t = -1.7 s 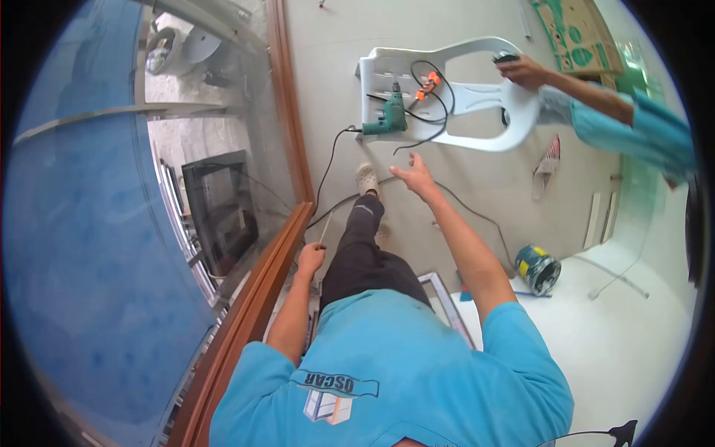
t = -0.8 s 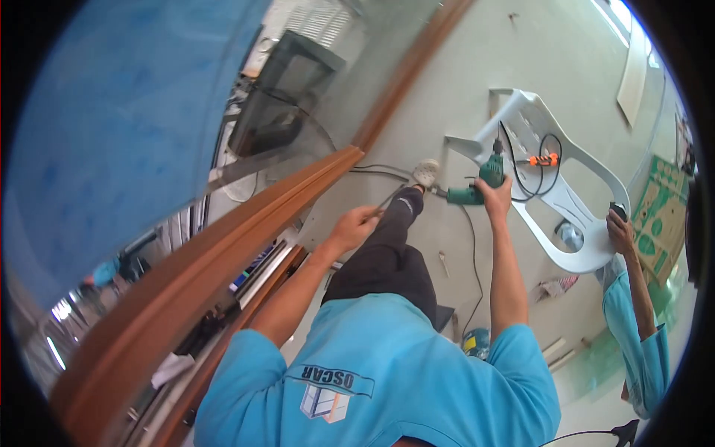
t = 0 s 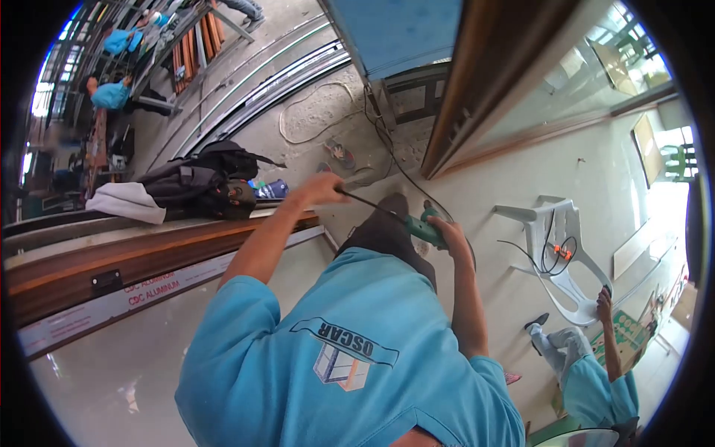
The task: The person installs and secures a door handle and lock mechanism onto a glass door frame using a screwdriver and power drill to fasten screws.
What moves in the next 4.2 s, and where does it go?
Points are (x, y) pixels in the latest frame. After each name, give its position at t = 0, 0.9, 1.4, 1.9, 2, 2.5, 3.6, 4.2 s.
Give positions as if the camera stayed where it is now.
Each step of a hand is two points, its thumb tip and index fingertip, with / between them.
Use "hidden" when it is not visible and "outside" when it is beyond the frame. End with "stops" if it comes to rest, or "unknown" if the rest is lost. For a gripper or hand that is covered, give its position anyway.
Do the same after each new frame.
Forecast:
green corded power drill: (426, 228) (361, 157) (341, 136) stops
yellow-handled screwdriver: (344, 179) (334, 114) (323, 117) (337, 164) (344, 172) (474, 210) (558, 245) (550, 248)
left hand: (348, 203)/(338, 193) (323, 115)/(323, 117) (317, 116)/(315, 119) (336, 164)/(325, 168) (343, 174)/(336, 177) (469, 221)/(473, 215) (565, 247)/(562, 244) (484, 277)/(479, 278)
right hand: (432, 217)/(433, 232) (412, 216)/(416, 222) (419, 219)/(421, 226) (416, 241)/(419, 245) (418, 257)/(419, 259) (415, 329)/(410, 327) (514, 352)/(503, 353) (552, 345)/(548, 345)

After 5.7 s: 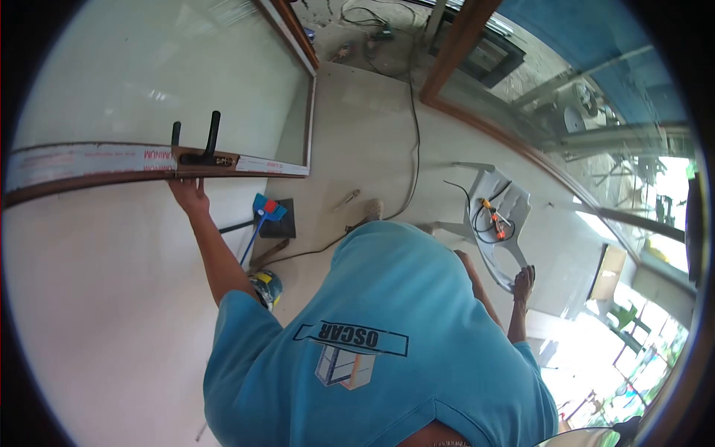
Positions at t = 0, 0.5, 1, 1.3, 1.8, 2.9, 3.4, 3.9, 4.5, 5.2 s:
brown-framed glass door with black handle: (179, 101) (220, 57) outside outside outside outside outside outside outside outside
left hand: (172, 172)/(171, 168) (254, 147)/(246, 131) (374, 92)/(361, 77) (426, 55)/(411, 45) (454, 23)/(432, 14) (460, 7)/(447, 3) stops
right hand: (522, 273)/(524, 266) (470, 261)/(469, 258) (444, 248)/(446, 246) (451, 238)/(453, 236) (470, 220)/(470, 219) (497, 196)/(497, 196) (488, 185)/(487, 184) (476, 169)/(475, 170) (470, 128)/(469, 130) (460, 128)/(460, 132)

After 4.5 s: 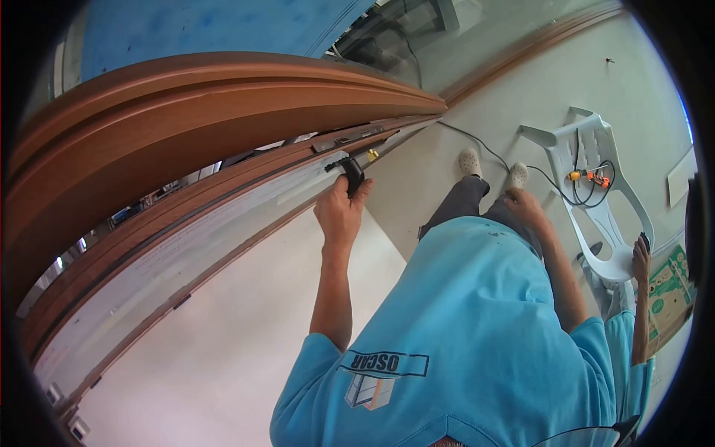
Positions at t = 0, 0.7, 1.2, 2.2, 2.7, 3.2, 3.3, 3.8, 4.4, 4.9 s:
brown-framed glass door with black handle: (229, 223) (236, 224) (242, 213) (245, 216) (243, 221) (218, 229) (217, 226) (245, 237) stops
right hand: (508, 201)/(508, 192) (500, 208)/(503, 202) (498, 205)/(500, 198) (497, 196)/(498, 192) (472, 193)/(453, 183) (535, 412)/(446, 424) (532, 419)/(451, 430) (543, 405)/(475, 417) (568, 420)/(510, 436) unknown

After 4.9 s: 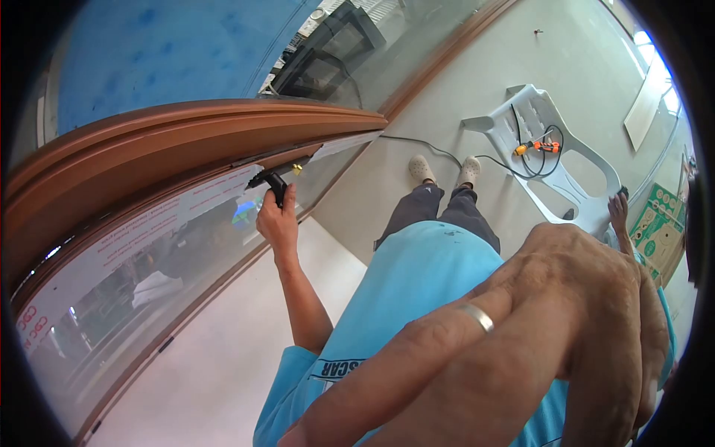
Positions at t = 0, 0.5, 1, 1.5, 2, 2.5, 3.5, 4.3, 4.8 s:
brown-framed glass door with black handle: (190, 257) (186, 250) (194, 245) (190, 245) (190, 242) (185, 250) (196, 242) stops
right hand: (641, 330)/(567, 346) (506, 347)/(400, 347) (397, 381)/(287, 358) (387, 208)/(364, 190) (518, 219)/(482, 162) (515, 197)/(468, 143) (502, 210)/(462, 152) (506, 210)/(464, 160) (504, 208)/(462, 162)

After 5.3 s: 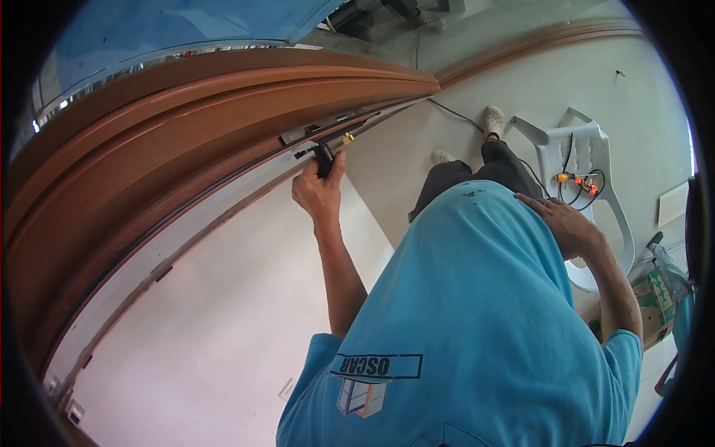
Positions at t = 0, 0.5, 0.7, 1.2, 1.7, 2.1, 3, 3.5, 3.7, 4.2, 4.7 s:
brown-framed glass door with black handle: (218, 201) (218, 204) (218, 203) (209, 210) (205, 209) (208, 211) (236, 176) (241, 174) (238, 176) (233, 173) (214, 156)

